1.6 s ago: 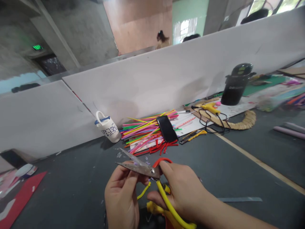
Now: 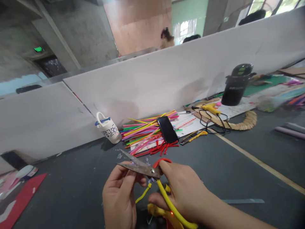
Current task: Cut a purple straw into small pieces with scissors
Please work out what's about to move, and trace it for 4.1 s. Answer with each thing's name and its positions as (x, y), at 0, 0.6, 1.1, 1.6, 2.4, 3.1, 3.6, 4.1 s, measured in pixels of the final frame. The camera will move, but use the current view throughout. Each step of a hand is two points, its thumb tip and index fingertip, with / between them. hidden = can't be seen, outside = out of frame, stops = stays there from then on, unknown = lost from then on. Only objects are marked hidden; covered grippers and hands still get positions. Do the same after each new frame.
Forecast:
right hand: (147, 200)/(159, 178) (146, 203)/(159, 181) (145, 204)/(160, 182) (147, 189)/(162, 183) (146, 197)/(161, 177) (149, 185)/(163, 179) (148, 200)/(162, 179) (147, 205)/(160, 178)

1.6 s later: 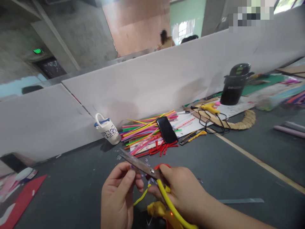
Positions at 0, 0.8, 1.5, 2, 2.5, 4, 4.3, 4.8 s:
right hand: (146, 191)/(161, 184) (145, 198)/(160, 178) (148, 186)/(162, 180) (147, 202)/(161, 180) (146, 207)/(160, 179) (145, 207)/(158, 179) (145, 206)/(159, 179) (145, 204)/(160, 179)

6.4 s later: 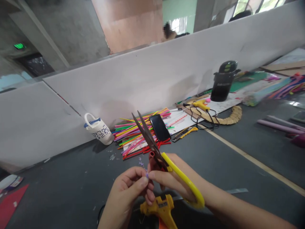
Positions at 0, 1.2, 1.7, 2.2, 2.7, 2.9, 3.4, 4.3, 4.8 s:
scissors with yellow and red handles: (158, 155) (155, 162) (149, 160) (144, 172) stops
short purple straw: (147, 175) hidden (131, 166) (122, 167) stops
left hand: (151, 177)/(151, 181) (152, 180)/(153, 179) (134, 168)/(133, 169) (127, 171)/(123, 171) (128, 172)/(124, 170) (127, 171)/(125, 171) (126, 169)/(126, 169) (125, 171)/(122, 170) (125, 169)/(125, 170)
right hand: (151, 176)/(150, 178) (153, 177)/(157, 177) (142, 184)/(153, 168) (137, 201)/(150, 177) (138, 201)/(150, 178) (136, 201)/(150, 179) (136, 202)/(150, 178) (136, 199)/(151, 178) (137, 195)/(152, 178)

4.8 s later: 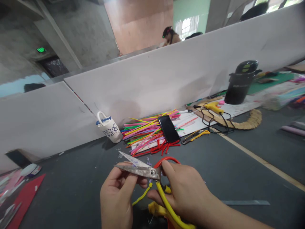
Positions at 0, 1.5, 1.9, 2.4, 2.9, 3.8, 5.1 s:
right hand: (148, 194)/(162, 178) (149, 198)/(162, 177) (149, 197)/(162, 176) (148, 199)/(161, 176) (150, 200)/(163, 178) (148, 198)/(162, 177) (148, 196)/(163, 178)

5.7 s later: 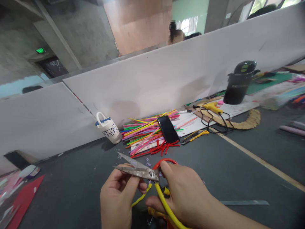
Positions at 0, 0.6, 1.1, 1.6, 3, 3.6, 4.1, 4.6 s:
scissors with yellow and red handles: (152, 174) (157, 165) (167, 158) (165, 162) (154, 176) stops
short purple straw: (136, 165) (136, 167) (160, 179) (160, 176) (135, 166) stops
left hand: (139, 172)/(139, 172) (139, 169)/(137, 170) (165, 183)/(162, 187) (161, 180)/(163, 183) (138, 174)/(134, 173) (138, 171)/(137, 172) (136, 170)/(136, 172) (139, 172)/(135, 171)
right hand: (147, 202)/(160, 179) (152, 180)/(163, 179) (163, 179)/(165, 180) (166, 179)/(168, 179) (148, 207)/(161, 179) (147, 204)/(161, 180) (147, 202)/(161, 180) (149, 203)/(160, 178)

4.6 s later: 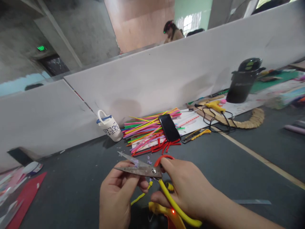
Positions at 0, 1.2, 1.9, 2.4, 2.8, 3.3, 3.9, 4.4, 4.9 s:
left hand: (140, 169)/(136, 169) (139, 171)/(138, 173) (139, 172)/(138, 175) (140, 171)/(139, 172) (139, 169)/(138, 173) stops
right hand: (150, 200)/(161, 175) (149, 197)/(163, 178) (149, 202)/(163, 178) (147, 203)/(162, 179) (150, 193)/(164, 177) (150, 197)/(163, 175) (151, 196)/(163, 176) stops

